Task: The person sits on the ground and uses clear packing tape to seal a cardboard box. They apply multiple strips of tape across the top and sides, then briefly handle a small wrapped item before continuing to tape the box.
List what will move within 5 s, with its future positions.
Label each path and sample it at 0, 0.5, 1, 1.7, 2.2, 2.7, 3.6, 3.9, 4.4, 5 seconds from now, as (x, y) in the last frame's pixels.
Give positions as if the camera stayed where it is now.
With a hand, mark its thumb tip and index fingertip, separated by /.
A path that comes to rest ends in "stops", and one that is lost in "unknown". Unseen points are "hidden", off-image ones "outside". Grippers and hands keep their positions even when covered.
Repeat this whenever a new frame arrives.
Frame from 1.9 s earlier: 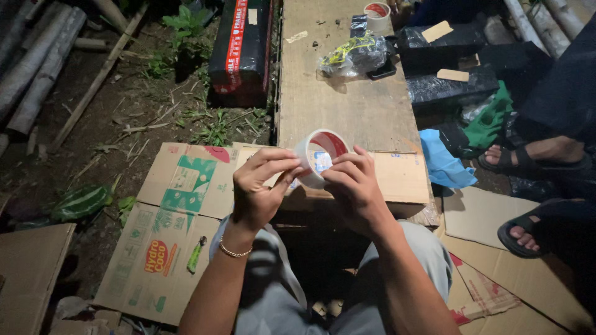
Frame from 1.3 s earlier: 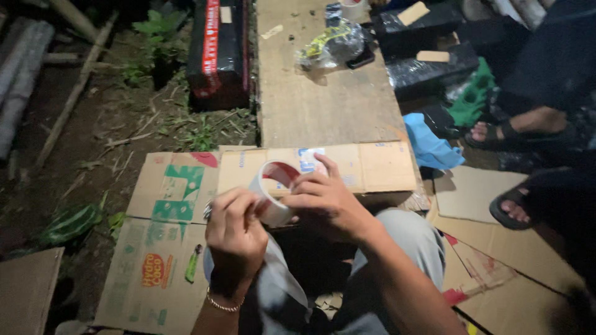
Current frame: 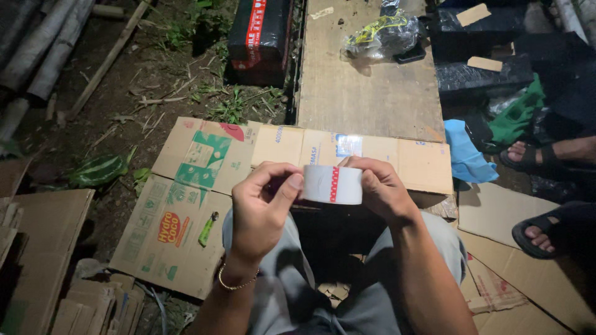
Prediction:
roll of clear packing tape with red core: (332, 184) (326, 172) (304, 185) (280, 216) (290, 215) (359, 220) (385, 232) stops
left hand: (300, 176)/(301, 172) (303, 177)/(298, 168) (279, 169)/(276, 170) (240, 202)/(239, 204) (238, 189)/(238, 191) (364, 153)/(350, 150) (406, 149)/(390, 138) (407, 151)/(393, 142) (405, 152)/(391, 144) (402, 154)/(389, 146)
right hand: (369, 177)/(344, 178) (338, 184)/(335, 171) (319, 221)/(309, 194) (272, 246)/(286, 228) (284, 219)/(293, 204) (350, 251)/(358, 231) (385, 234)/(384, 234) stops

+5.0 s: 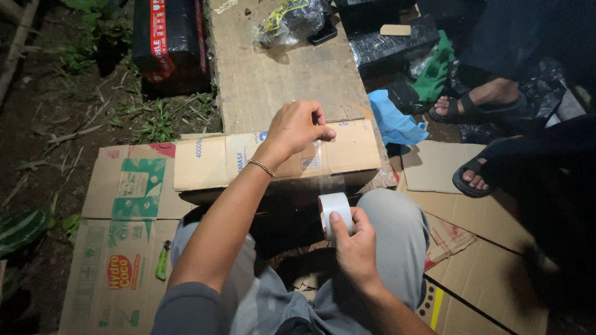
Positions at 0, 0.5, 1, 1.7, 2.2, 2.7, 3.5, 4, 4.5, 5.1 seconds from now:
roll of clear packing tape with red core: (335, 214) (335, 214) (336, 215) (335, 217) (331, 221) (343, 198) (327, 151) (328, 141) stops
long cardboard box with blue print: (277, 160) (277, 160) (277, 160) (277, 160) (277, 160) (274, 174) (261, 167) (267, 161) (259, 162) (267, 161)
left hand: (333, 135)/(319, 129) (333, 133)/(321, 112) (332, 119)/(327, 115) (358, 110)/(333, 126) (286, 211)/(296, 128) (277, 189)/(301, 132) (307, 189)/(292, 120) (295, 138)/(306, 119) (281, 192)/(271, 165) (282, 179)/(276, 172)
right hand: (334, 214)/(334, 216) (333, 213)/(334, 216) (335, 211)/(335, 212) (334, 214)/(335, 215) (331, 218)/(331, 218) (347, 194)/(344, 191) (331, 127)/(323, 136) (339, 133)/(330, 137) stops

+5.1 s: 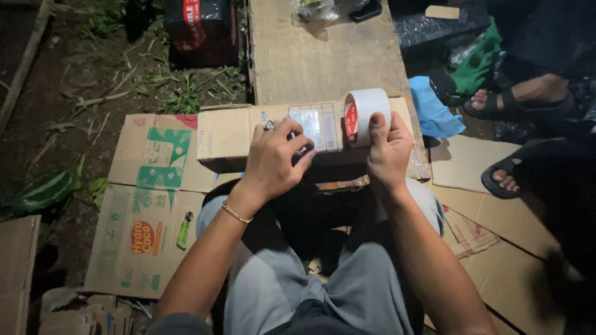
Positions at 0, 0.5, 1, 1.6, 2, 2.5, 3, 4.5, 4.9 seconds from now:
roll of clear packing tape with red core: (367, 117) (365, 117) (364, 120) (368, 162) (363, 173) (361, 172) (356, 173) (353, 168) (348, 122)
long cardboard box with blue print: (305, 135) (304, 136) (303, 137) (302, 137) (300, 139) (301, 135) (300, 134) (290, 152) (289, 134)
left hand: (313, 157)/(307, 149) (299, 158)/(317, 147) (340, 161)/(330, 84) (335, 158)/(333, 110) (343, 162)/(326, 107) (333, 157)/(334, 97) (331, 160)/(342, 103) (330, 145)/(367, 115) (314, 149)/(315, 78)
right hand: (379, 116)/(366, 119) (377, 115)/(365, 117) (375, 116)/(360, 117) (379, 146)/(358, 148) (371, 160)/(355, 166) (368, 163)/(354, 168) (366, 164)/(350, 171) (354, 159)/(347, 155) (349, 93)/(340, 107)

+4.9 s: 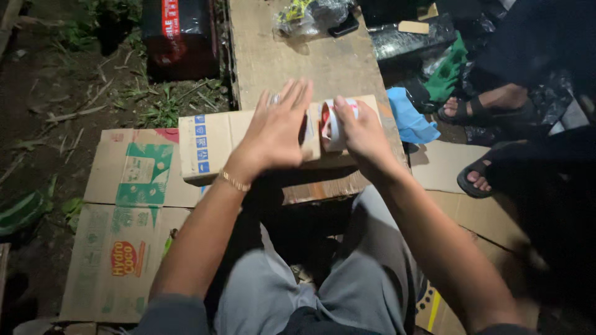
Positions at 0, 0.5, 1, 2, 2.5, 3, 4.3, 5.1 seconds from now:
roll of clear packing tape with red core: (338, 126) (339, 121) (343, 171) (342, 186) (339, 134) (341, 123) (332, 189) (341, 150)
long cardboard box with blue print: (281, 140) (279, 135) (283, 137) (280, 155) (280, 140) (280, 141) (279, 140) (278, 144)
left hand: (306, 153)/(304, 84) (316, 164)/(304, 96) (316, 163)/(305, 95) (311, 169)/(298, 138) (317, 145)/(311, 86) (316, 162)/(318, 113) (321, 167)/(312, 115) (324, 125)/(336, 115)
right hand: (338, 98)/(330, 112) (345, 114)/(336, 116) (348, 152)/(339, 159) (340, 165)/(333, 174) (342, 96)/(332, 119) (347, 108)/(346, 124) (338, 177)/(330, 187) (352, 122)/(340, 130)

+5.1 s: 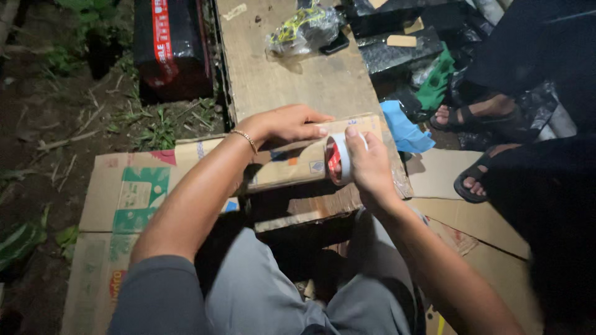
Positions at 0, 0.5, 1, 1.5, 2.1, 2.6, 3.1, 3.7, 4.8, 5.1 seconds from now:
roll of clear packing tape with red core: (343, 157) (337, 135) (342, 151) (337, 181) (334, 180) (339, 144) (344, 146) (334, 188) (334, 123) (341, 137)
left hand: (324, 134)/(335, 124) (313, 179)/(304, 112) (302, 132)/(307, 108) (306, 173)/(304, 108) (307, 170)/(306, 107) (308, 159)/(293, 122) (300, 171)/(305, 113) (307, 169)/(309, 112) (303, 139)/(306, 109) (302, 143)/(307, 114)
right hand: (352, 130)/(341, 138) (346, 97)/(333, 123) (353, 130)/(350, 144) (342, 160)/(337, 170) (339, 156)/(333, 170) (340, 129)/(332, 135) (350, 129)/(344, 135) (338, 175)/(335, 182) (339, 96)/(324, 111) (350, 126)/(340, 128)

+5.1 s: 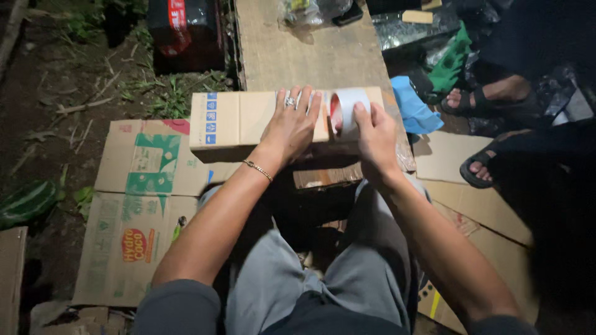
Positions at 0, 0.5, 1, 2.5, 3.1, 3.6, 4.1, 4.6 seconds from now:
roll of clear packing tape with red core: (348, 114) (342, 172) (349, 145) (341, 178) (335, 186) (342, 176) (338, 184) (341, 186)
left hand: (309, 120)/(315, 90) (313, 156)/(316, 93) (317, 135)/(313, 122) (309, 158)/(317, 96) (328, 161)/(375, 137) (322, 162)/(324, 121) (338, 173)/(339, 162) (344, 180)/(343, 162)
right hand: (358, 102)/(348, 105) (349, 155)/(341, 160) (355, 124)/(347, 132) (351, 164)/(344, 171) (339, 168)/(332, 178) (377, 178)/(387, 165) (399, 153)/(408, 142) (394, 157)/(384, 148)

